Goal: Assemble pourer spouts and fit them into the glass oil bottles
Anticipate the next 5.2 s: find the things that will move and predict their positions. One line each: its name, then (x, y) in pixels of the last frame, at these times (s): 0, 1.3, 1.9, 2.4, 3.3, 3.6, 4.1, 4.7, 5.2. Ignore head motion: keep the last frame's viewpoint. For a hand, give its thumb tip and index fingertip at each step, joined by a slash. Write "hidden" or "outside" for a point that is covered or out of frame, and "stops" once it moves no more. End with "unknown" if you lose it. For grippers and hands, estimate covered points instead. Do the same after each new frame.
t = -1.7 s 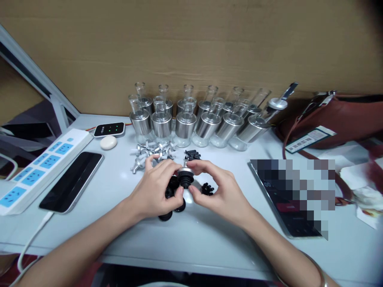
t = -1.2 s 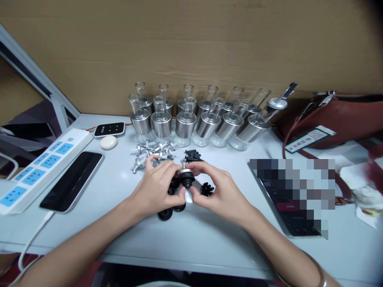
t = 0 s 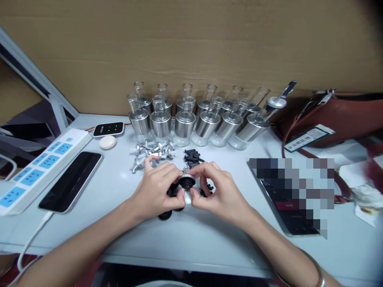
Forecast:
black ribbed stopper: (187, 183) (185, 180) (181, 180) (182, 189) (185, 190) (185, 190) (186, 192) (186, 186) (186, 186)
black flip lever: hidden hidden hidden (200, 161) (202, 156) (201, 159) (193, 165) stops
left hand: (178, 186)/(180, 183) (179, 178)/(186, 176) (181, 182)/(186, 173) (183, 190)/(189, 181) (188, 190)/(191, 184) (189, 192)/(191, 185) (189, 192)/(192, 186) (190, 188)/(189, 174) (191, 191)/(190, 176)
right hand: (194, 189)/(188, 180) (186, 186)/(191, 178) (211, 155)/(210, 161) (205, 162)/(204, 164) (201, 165)/(206, 158) (201, 164)/(203, 162) (199, 168)/(195, 167) stops

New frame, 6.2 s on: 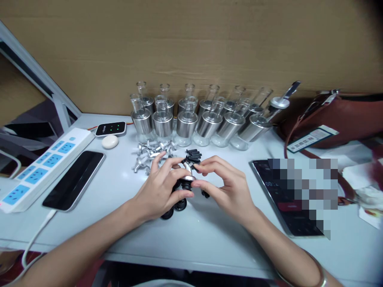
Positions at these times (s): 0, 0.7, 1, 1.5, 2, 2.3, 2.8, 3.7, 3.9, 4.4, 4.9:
silver pourer spout: (189, 174) (190, 170) (193, 170) (237, 130) (231, 115) (270, 130) (237, 160) (236, 152) (237, 149) (223, 147) (225, 153)
black ribbed stopper: (187, 185) (187, 181) hidden hidden hidden hidden hidden (233, 164) (234, 158) (221, 155) (223, 161)
black flip lever: (192, 165) (193, 160) (197, 159) (252, 126) (236, 112) (295, 133) (261, 152) (259, 142) (256, 139) (234, 136) (237, 142)
glass oil bottle with steel sleeve: (229, 128) (229, 128) (229, 128) (229, 128) (225, 130) (244, 144) (209, 201) (211, 216) (209, 211) (208, 213) (211, 216)
left hand: (193, 192)/(190, 177) (191, 185)/(191, 173) (188, 182)/(195, 178) (182, 181)/(190, 172) (185, 186)/(195, 181) (192, 194)/(196, 173) (200, 230)/(213, 189) (206, 249)/(219, 196) stops
right hand: (190, 183)/(194, 174) (191, 179)/(198, 162) (189, 183)/(189, 170) (228, 131)/(231, 126) (225, 113)/(229, 111) (254, 134)/(257, 118) (246, 176)/(213, 158) (252, 151)/(220, 153) (248, 141)/(221, 145) (234, 139)/(229, 122) (231, 147)/(228, 133)

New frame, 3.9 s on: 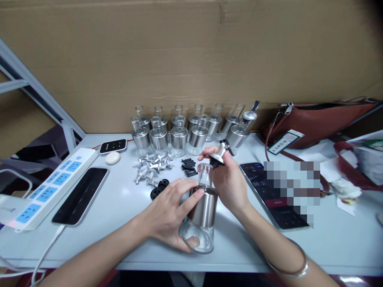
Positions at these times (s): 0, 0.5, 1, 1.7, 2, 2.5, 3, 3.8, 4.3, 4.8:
silver pourer spout: (218, 155) (209, 155) (210, 159) (207, 163) (207, 155) (260, 135) (238, 135) (227, 117) stops
black ribbed stopper: (215, 163) (207, 161) (208, 166) (207, 170) hidden hidden hidden hidden hidden hidden
black flip lever: (227, 147) (215, 145) (216, 150) (210, 153) (208, 144) (272, 123) (246, 128) (230, 109) stops
glass oil bottle with steel sleeve: (202, 210) (201, 211) (203, 213) (203, 214) (202, 206) (232, 170) (221, 160) (214, 142) stops
left hand: (202, 244)/(205, 193) (200, 244)/(205, 193) (202, 246)/(206, 196) (203, 251)/(203, 195) (204, 240)/(202, 191) (186, 201)/(189, 177) (180, 193)/(185, 174) (174, 182)/(179, 168) (154, 165)/(160, 160) (159, 169)/(160, 163)
right hand: (223, 149)/(206, 153) (214, 147)/(211, 135) (212, 154)/(210, 144) (210, 158)/(204, 147) (205, 162)/(203, 143) (249, 138)/(263, 117) (227, 142)/(238, 122) (221, 147)/(222, 139) (218, 150)/(222, 138) (218, 150)/(219, 142)

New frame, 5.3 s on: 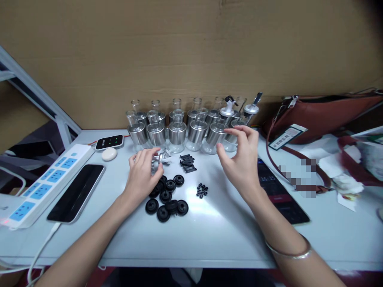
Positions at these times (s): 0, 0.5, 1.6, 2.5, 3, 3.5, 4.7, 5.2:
silver pourer spout: (159, 159) (181, 176) (181, 192) (185, 184) (185, 186) (184, 183) stops
left hand: (160, 163)/(161, 152) (177, 181)/(180, 168) (176, 187)/(174, 191) (186, 197)/(187, 184) (186, 198)/(186, 184) (185, 195)/(185, 182) (185, 194)/(186, 181) (185, 196)/(188, 182)
right hand: (219, 144)/(222, 133) (184, 175)/(178, 168) (183, 179)/(179, 178) (193, 173)/(187, 173) unknown

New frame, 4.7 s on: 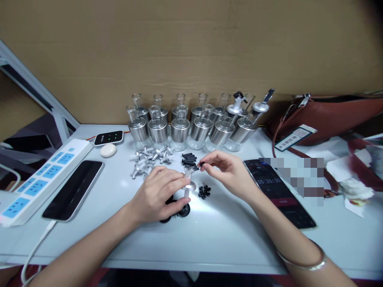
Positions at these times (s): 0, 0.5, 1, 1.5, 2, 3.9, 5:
silver pourer spout: (189, 183) (190, 183) (189, 182) (188, 180) (185, 175) hidden (211, 168)
small black spout cap: (200, 166) (199, 170) (195, 169) (193, 167) (191, 160) hidden (209, 155)
black ribbed stopper: hidden hidden hidden hidden hidden (169, 189) (183, 172)
left hand: (188, 196)/(190, 182) (188, 198)/(192, 183) (188, 197)/(192, 182) (186, 195)/(191, 181) (183, 190)/(188, 174) (174, 186)/(175, 189) (177, 180)/(180, 175)
right hand: (202, 165)/(200, 165) (198, 172)/(199, 169) (197, 174)/(195, 169) (197, 176)/(195, 169) (194, 177)/(192, 159) unknown

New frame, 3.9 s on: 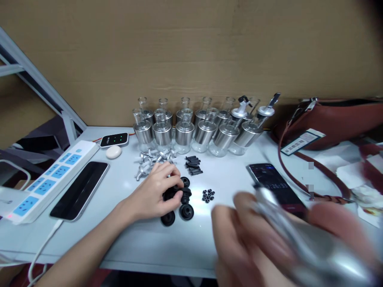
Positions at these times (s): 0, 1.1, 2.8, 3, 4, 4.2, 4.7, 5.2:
silver pourer spout: hidden (215, 172) hidden (299, 226) (213, 168) (208, 168) (201, 171) (196, 173)
black ribbed stopper: (174, 191) (187, 175) (186, 177) (187, 178) (189, 180) stops
left hand: (178, 189)/(179, 192) (182, 182)/(184, 178) (180, 181)/(180, 182) (181, 181)/(180, 182) (183, 185)/(182, 185) (184, 187)/(183, 187) (187, 188)/(184, 191) (188, 188)/(188, 174)

